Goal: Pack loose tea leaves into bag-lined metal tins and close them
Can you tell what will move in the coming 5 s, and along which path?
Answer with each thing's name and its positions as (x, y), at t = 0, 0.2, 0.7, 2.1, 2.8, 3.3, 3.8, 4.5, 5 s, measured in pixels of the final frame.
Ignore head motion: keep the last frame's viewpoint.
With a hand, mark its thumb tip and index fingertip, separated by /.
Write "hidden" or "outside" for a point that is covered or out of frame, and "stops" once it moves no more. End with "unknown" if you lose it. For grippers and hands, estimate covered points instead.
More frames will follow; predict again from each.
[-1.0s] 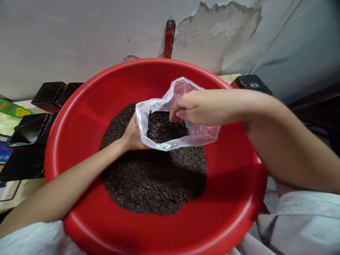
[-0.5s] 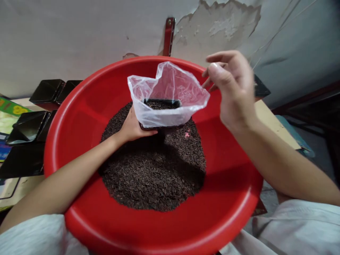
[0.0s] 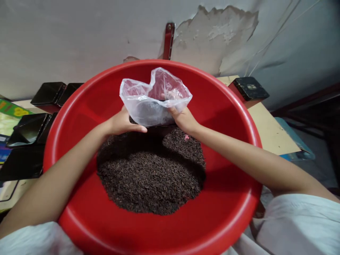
red metal tea tin: (155, 124) (154, 129) (156, 130) (154, 126) (157, 130) (155, 124) (153, 120) (151, 119) (153, 114)
clear plastic liner bag: (155, 99) (155, 117) (154, 115) (151, 116) (152, 121) (152, 116) (150, 113) (147, 112) (158, 102)
left hand: (150, 131)/(149, 106) (152, 123)/(144, 110) (151, 123)/(144, 121) (148, 124)/(150, 110) (153, 123)/(151, 110) (158, 129)/(158, 108) (145, 128)/(150, 104) (148, 125)/(147, 102) (128, 131)/(122, 131)
right hand: (164, 104)/(155, 101) (161, 118)/(152, 116) (151, 127)/(152, 114) (153, 121)/(154, 120) (154, 116)/(155, 110) (157, 111)/(151, 103) (151, 130)/(145, 104) (149, 131)/(143, 101) (163, 124)/(158, 89)

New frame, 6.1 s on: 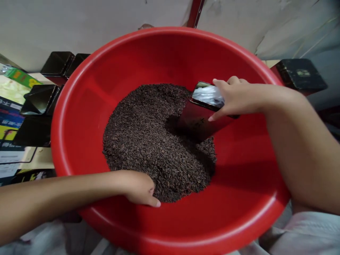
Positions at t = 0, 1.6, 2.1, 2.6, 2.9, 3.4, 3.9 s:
red metal tea tin: (205, 113) (203, 113) (207, 114) (207, 110) (207, 107) (211, 87) (212, 92)
clear plastic liner bag: (208, 96) (206, 97) (209, 96) (209, 93) (209, 91) (218, 69) (215, 78)

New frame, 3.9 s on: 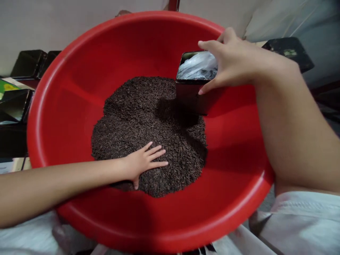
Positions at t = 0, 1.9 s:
left hand: (136, 189)/(168, 164) (133, 150)/(126, 124)
right hand: (198, 95)/(199, 43) (195, 98)/(191, 57)

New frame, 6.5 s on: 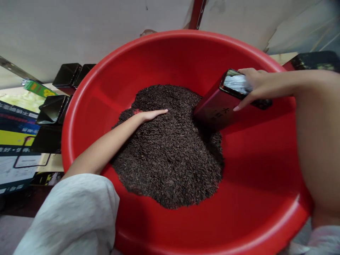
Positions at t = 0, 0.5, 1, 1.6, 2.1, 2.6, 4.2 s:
red metal tea tin: hidden hidden hidden (184, 106) (185, 107) (190, 110) (179, 106)
clear plastic liner bag: hidden hidden hidden (186, 97) (183, 97) (191, 102) (178, 98)
black and gold tin lid: hidden hidden (148, 90) (154, 66) (159, 52) (212, 68) hidden
left hand: (165, 110)/(167, 116) (160, 104)/(157, 106) (152, 95)/(153, 96) (136, 77)/(141, 61) (133, 59)/(145, 49) (178, 83)/(197, 68) unknown

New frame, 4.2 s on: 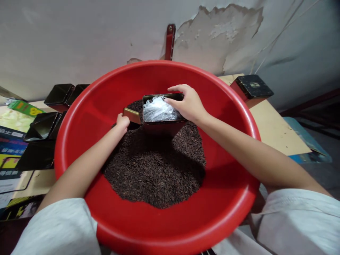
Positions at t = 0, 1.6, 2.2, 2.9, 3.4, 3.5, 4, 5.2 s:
red metal tea tin: (163, 116) (163, 123) (165, 126) (161, 125) (165, 131) (166, 134) (165, 132) outside
black and gold tin lid: hidden (163, 103) (165, 108) (161, 110) (165, 126) (167, 132) (165, 124) outside
right hand: (165, 100)/(167, 94) (172, 96)/(165, 87) (173, 122)/(167, 97) (169, 114)/(171, 94) (177, 97)/(173, 109) (177, 102)/(171, 113) (171, 97)/(166, 111) (332, 140)/outside

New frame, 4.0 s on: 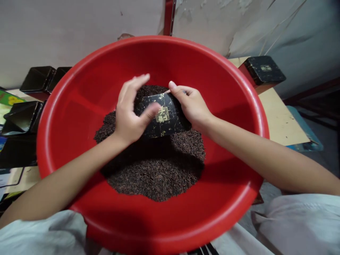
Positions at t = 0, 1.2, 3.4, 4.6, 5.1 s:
red metal tea tin: (163, 124) hidden (297, 81) (313, 62) outside
black and gold tin lid: (163, 115) outside (304, 67) (328, 48) (327, 48)

